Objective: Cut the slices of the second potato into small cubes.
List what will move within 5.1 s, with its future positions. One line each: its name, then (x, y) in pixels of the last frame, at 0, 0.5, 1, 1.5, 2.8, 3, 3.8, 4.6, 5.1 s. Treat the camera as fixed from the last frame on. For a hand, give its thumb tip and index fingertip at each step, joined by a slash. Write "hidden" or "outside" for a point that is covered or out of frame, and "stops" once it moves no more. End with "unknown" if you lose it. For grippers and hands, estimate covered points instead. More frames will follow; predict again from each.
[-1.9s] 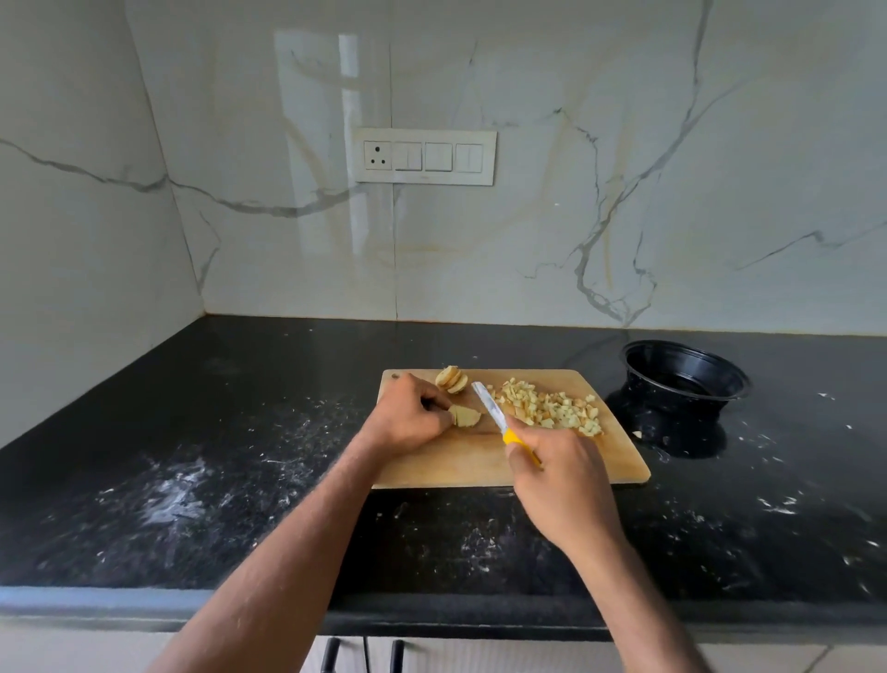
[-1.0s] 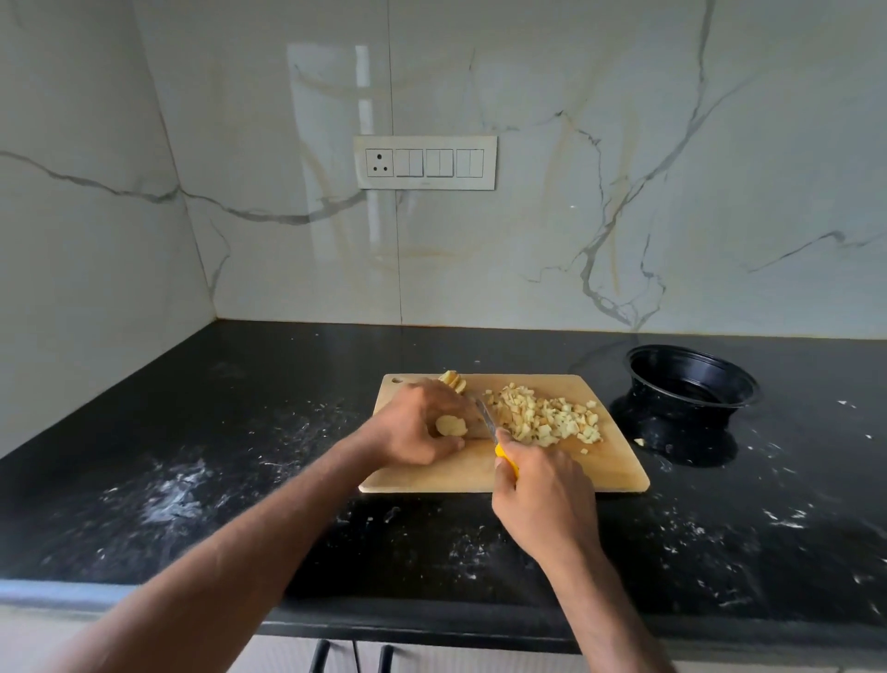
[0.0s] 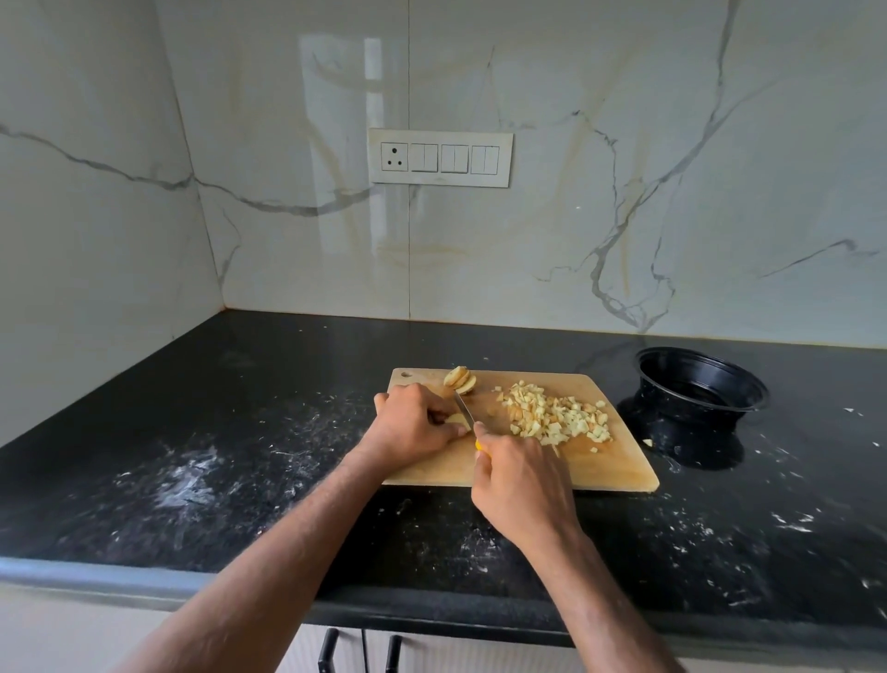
yellow-handled knife: (473, 429) (483, 444) (468, 428) (470, 438) (462, 433) (472, 453) (503, 435) (495, 397) (499, 394)
left hand: (465, 419)/(456, 409) (465, 419)/(460, 410) (452, 424)/(437, 427) (455, 422)/(448, 427) (444, 421)/(448, 421) (446, 420)/(448, 415) (430, 404)/(438, 408) (452, 380)/(451, 366) (458, 397)/(448, 376)
right hand: (477, 444)/(474, 416) (496, 473)/(486, 455) (471, 445)/(468, 426) (473, 458)/(471, 465) (465, 452)/(463, 462) (482, 474)/(476, 466) (506, 454)/(503, 436) (498, 424)/(498, 391) (497, 423)/(500, 393)

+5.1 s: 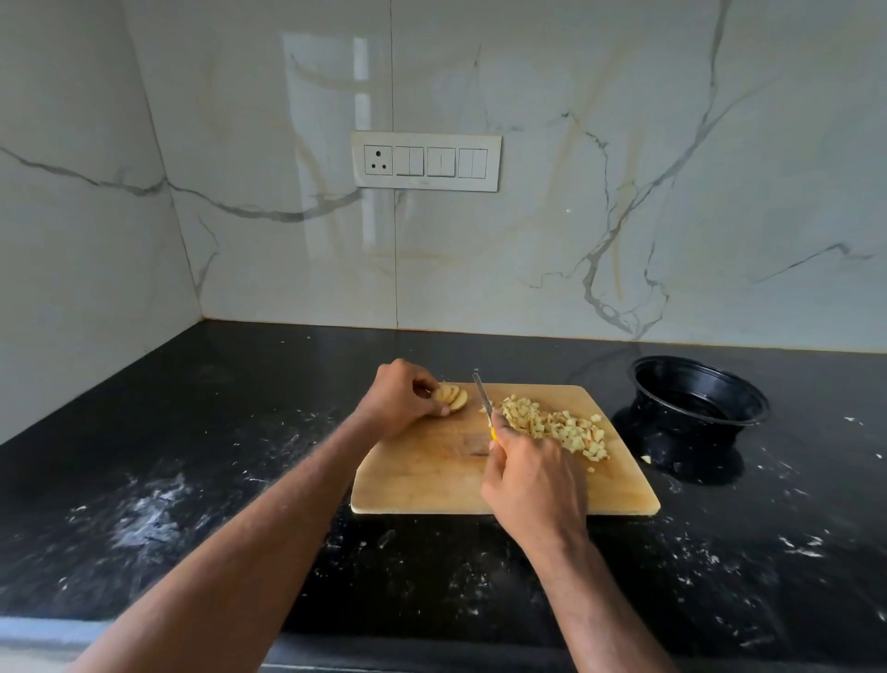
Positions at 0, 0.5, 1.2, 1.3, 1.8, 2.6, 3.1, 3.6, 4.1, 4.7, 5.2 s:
yellow-handled knife: (489, 412) (488, 426) (492, 437) (492, 438) (479, 446) (469, 449) (490, 477) (467, 450) (463, 452) (462, 436) (455, 445)
potato slice: (442, 395) (428, 412) (449, 448) (448, 448) (459, 437) stops
left hand: (447, 413)/(436, 390) (426, 421)/(425, 410) (443, 425)/(421, 456) (438, 432)/(427, 451) (470, 440)/(456, 428) (455, 433)/(447, 428) (461, 437)/(456, 424) (454, 441)/(450, 430) (454, 440)/(449, 430) (435, 438)/(443, 430) (440, 436)/(444, 429)
right hand: (488, 443)/(491, 410) (490, 452)/(491, 419) (492, 457)/(493, 421) (492, 456)/(493, 422) (480, 463)/(481, 432) (473, 459)/(474, 457) (509, 494)/(499, 481) (468, 464)/(471, 443) (469, 468)/(471, 484) (468, 452)/(465, 430) (461, 458)/(463, 465)

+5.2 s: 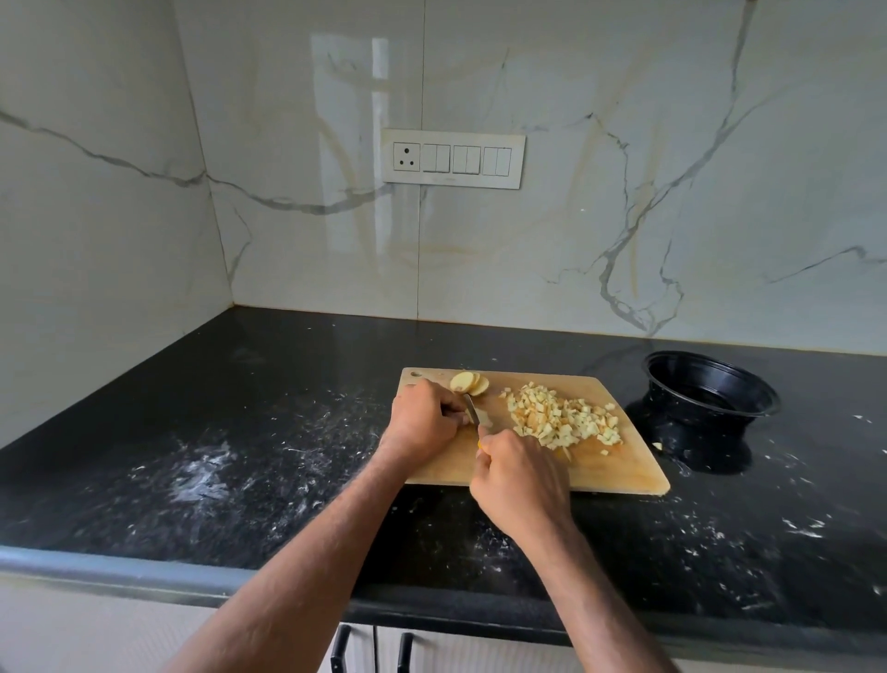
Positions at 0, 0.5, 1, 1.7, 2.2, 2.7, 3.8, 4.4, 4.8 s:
yellow-handled knife: (478, 425) (496, 458) (535, 425) (517, 436) (509, 433) (501, 427) (498, 426) (499, 447) (500, 425)
left hand: (462, 418)/(466, 411) (460, 414)/(468, 408) (498, 418)/(474, 403) (476, 416)/(490, 403) (486, 416)/(483, 403) (485, 415)/(482, 401) (474, 414)/(477, 406) (477, 414)/(478, 410) (472, 419)/(479, 414)
right hand: (484, 436)/(485, 444) (506, 472)/(501, 452) (532, 443)/(532, 415) (515, 463)/(512, 430) (511, 461)/(508, 427) (502, 452)/(500, 424) (498, 444)/(497, 424) (501, 469)/(498, 467) (502, 444)/(498, 433)

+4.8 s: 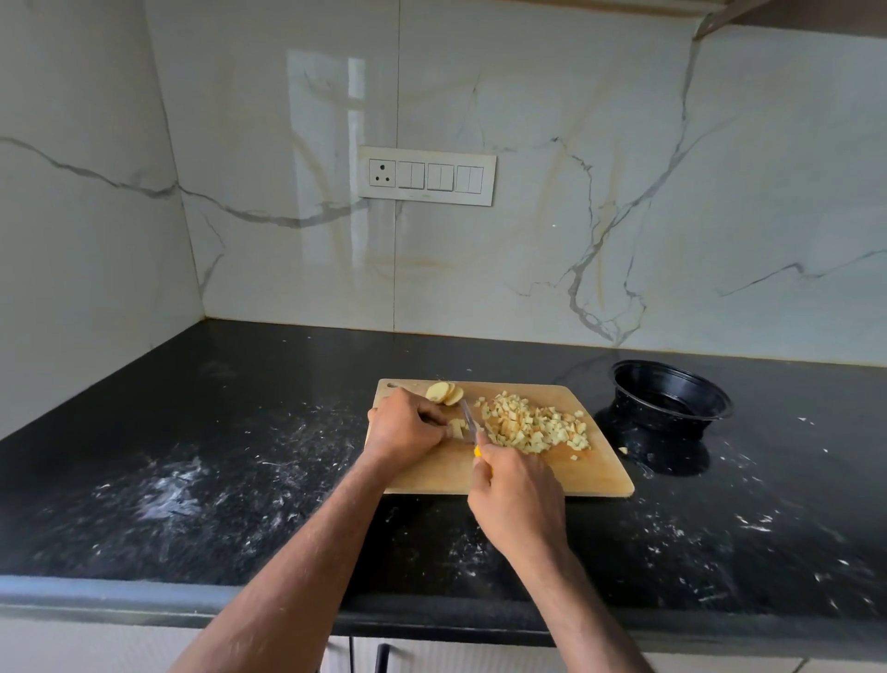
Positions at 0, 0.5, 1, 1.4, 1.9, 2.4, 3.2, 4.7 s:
yellow-handled knife: (474, 433) (462, 438) (482, 446) (496, 440) (467, 444) (472, 438) (473, 442) (462, 439)
potato slice: (437, 391) (437, 391) (437, 391) (437, 391) (437, 391) (435, 394) (438, 436) (444, 435)
left hand: (448, 428)/(454, 423) (443, 426)/(452, 423) (434, 412)/(447, 411) (431, 409)/(442, 410) (430, 406)/(436, 387) (443, 407)/(437, 384) (448, 416)/(439, 406) (449, 439)/(447, 398)
right hand: (476, 451)/(472, 441) (465, 457)/(460, 465) (486, 471)/(479, 451) (496, 455)/(495, 445) (472, 471)/(468, 438) (473, 463)/(473, 431) (478, 460)/(476, 430) (460, 462)/(458, 440)

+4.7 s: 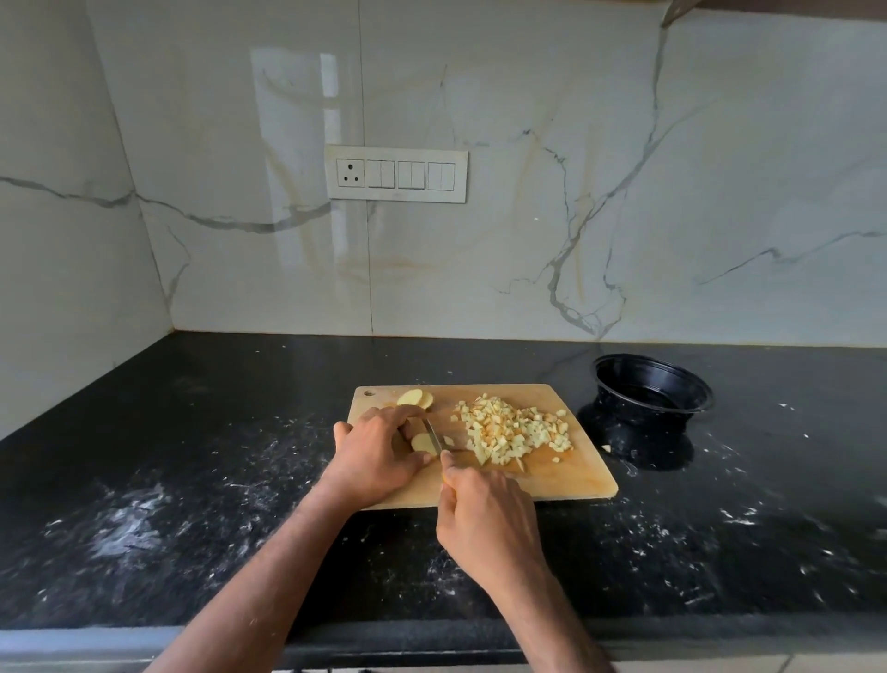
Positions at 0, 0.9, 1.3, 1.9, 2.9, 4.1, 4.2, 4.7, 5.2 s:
yellow-handled knife: (439, 448) (439, 449) (443, 463) (460, 459) (441, 468) (433, 458) (433, 462) (442, 468) (437, 472)
left hand: (428, 448)/(424, 405) (428, 446)/(431, 399) (425, 449)/(438, 417) (430, 449)/(423, 400) (429, 452)/(419, 412) (420, 449)/(429, 419) (420, 447)/(434, 426) stops
right hand: (438, 473)/(436, 449) (439, 464)/(437, 446) (446, 487)/(442, 477) (469, 478)/(459, 451) (448, 498)/(443, 494) (439, 466)/(437, 458) (437, 465)/(435, 454) (439, 480)/(439, 465) (441, 499)/(438, 474)

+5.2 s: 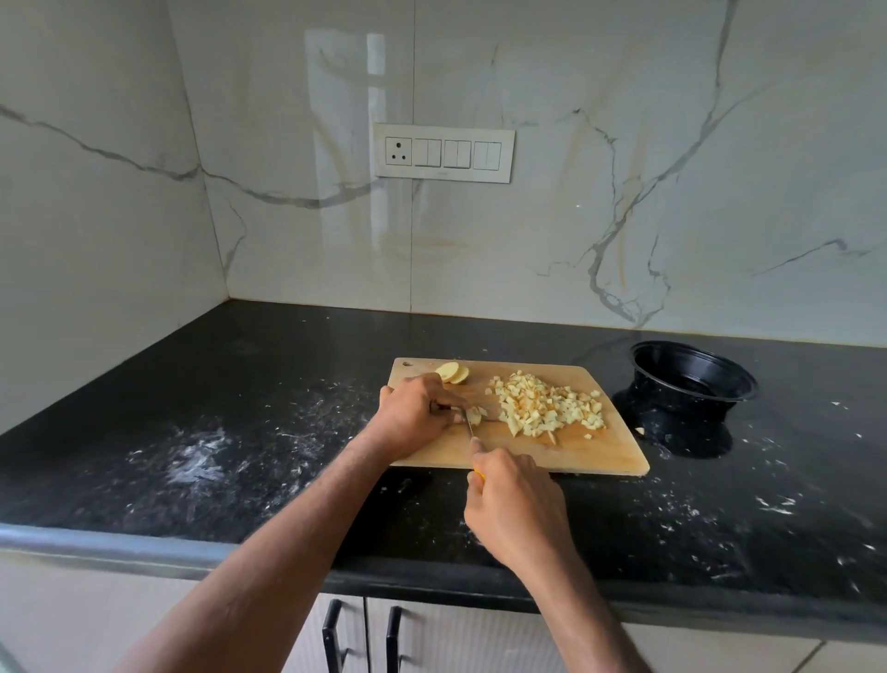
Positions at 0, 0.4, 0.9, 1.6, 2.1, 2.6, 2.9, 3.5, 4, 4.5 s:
yellow-handled knife: (471, 437) (500, 442) (466, 421) (462, 415) (494, 443) (517, 417) (496, 427) (478, 415) (472, 413) (488, 430)
potato slice: (470, 415) (466, 413) (465, 411) (468, 411) (466, 410) (464, 410) (451, 406) stops
left hand: (460, 414)/(471, 402) (454, 418)/(466, 390) (453, 411)/(449, 406) (454, 409)/(452, 408) (454, 409)/(455, 408) (473, 411)/(448, 407) (455, 413)/(462, 398) (466, 412)/(457, 400) (462, 409)/(456, 402) (460, 407)/(462, 389)
right hand: (474, 462)/(472, 439) (512, 462)/(504, 465) (468, 435)/(468, 410) (463, 435)/(462, 409) (499, 460)/(492, 449) (513, 435)/(515, 403) (497, 444)/(495, 413) (476, 428)/(475, 408) (472, 431)/(469, 425) (488, 448)/(485, 430)

